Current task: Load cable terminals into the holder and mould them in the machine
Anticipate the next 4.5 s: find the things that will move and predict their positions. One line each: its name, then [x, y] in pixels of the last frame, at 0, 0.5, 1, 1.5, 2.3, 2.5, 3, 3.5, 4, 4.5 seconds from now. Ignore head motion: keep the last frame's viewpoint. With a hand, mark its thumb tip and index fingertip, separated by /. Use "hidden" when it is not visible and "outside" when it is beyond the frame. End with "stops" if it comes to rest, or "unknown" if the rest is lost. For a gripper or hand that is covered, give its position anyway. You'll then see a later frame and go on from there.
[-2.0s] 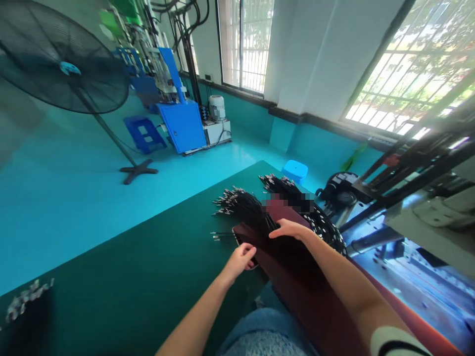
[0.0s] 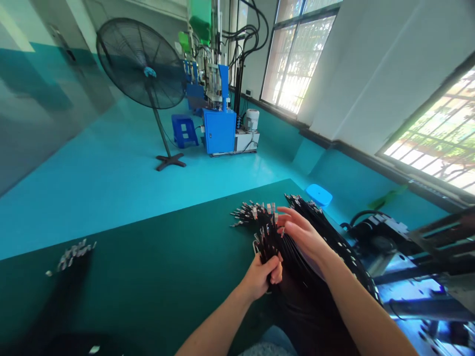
black cable bundle with metal terminals: [286, 287] [291, 294] [293, 291] [293, 293] [289, 294] [287, 291] [293, 290] [295, 296] [294, 295] [299, 293]
left hand: [277, 256]/[280, 259] [272, 238]/[276, 245] [285, 243]/[283, 242] [289, 245]/[285, 244] [283, 240]/[281, 252] [280, 241]/[279, 249] [282, 238]/[285, 249] [281, 249]/[272, 255] [282, 244]/[281, 254] [285, 243]/[285, 255]
right hand: [285, 225]/[277, 213] [280, 207]/[280, 200] [287, 212]/[285, 207] [287, 210]/[290, 220] [264, 223]/[269, 218] [261, 218]/[270, 222] [285, 220]/[287, 228] [300, 217]/[302, 229] [280, 215]/[281, 222] [292, 224]/[293, 228]

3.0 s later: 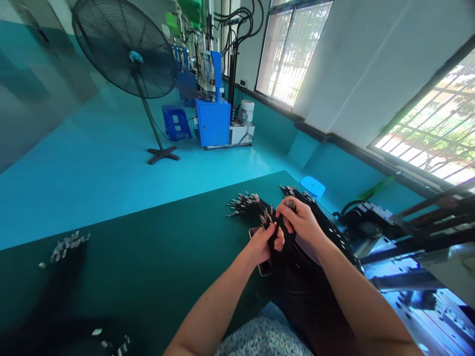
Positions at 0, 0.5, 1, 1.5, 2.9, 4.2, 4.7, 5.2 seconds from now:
black cable bundle with metal terminals: [286, 267] [287, 273] [286, 272] [291, 270] [303, 268] [322, 236] [322, 137] [297, 182]
left hand: [276, 222]/[279, 233] [275, 232]/[267, 239] [276, 228]/[275, 238] [279, 227]/[279, 239] [267, 214]/[267, 211] [312, 155]/[314, 189] unknown
right hand: [279, 205]/[281, 212] [293, 203]/[295, 214] [274, 201]/[276, 208] [286, 209]/[287, 214] [283, 215]/[285, 218] [310, 271]/[326, 228] [418, 231]/[415, 217] [305, 297]/[294, 279]

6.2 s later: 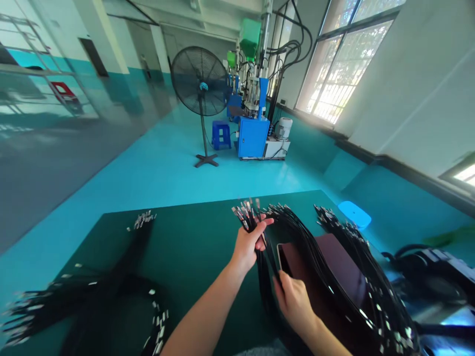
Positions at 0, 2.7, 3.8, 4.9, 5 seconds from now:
black cable bundle with metal terminals: [269, 297] hidden [134, 252] [137, 257] [137, 257]
black cable bundle with metal terminals: [323, 272] [323, 272] [323, 272] [335, 266] [329, 273]
right hand: [276, 278]/[273, 279] [260, 265]/[262, 268] [226, 258]/[225, 247] [325, 280]/[324, 270] [325, 294]/[320, 281]

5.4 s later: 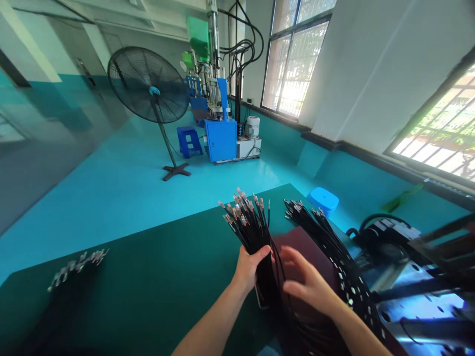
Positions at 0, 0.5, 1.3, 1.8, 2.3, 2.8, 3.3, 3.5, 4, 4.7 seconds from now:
black cable bundle with metal terminals: [275, 287] [239, 334] [237, 341] [238, 353] [237, 348] [243, 340] outside [263, 352] [267, 334] [265, 325]
left hand: [270, 247]/[265, 245] [260, 256]/[257, 248] [264, 258]/[261, 253] [268, 261]/[266, 258] [264, 260]/[263, 253] [262, 254]/[259, 250] [278, 255]/[274, 257] [279, 255]/[276, 254] [265, 238]/[264, 238] [268, 247]/[266, 245]
right hand: [281, 284]/[280, 250] [254, 231]/[255, 228] [252, 233]/[259, 233] [266, 215]/[274, 216] [274, 209]/[276, 214] [260, 235]/[265, 239] [255, 212]/[260, 204] [254, 208]/[258, 207] [280, 203]/[281, 203] [266, 227]/[278, 232]

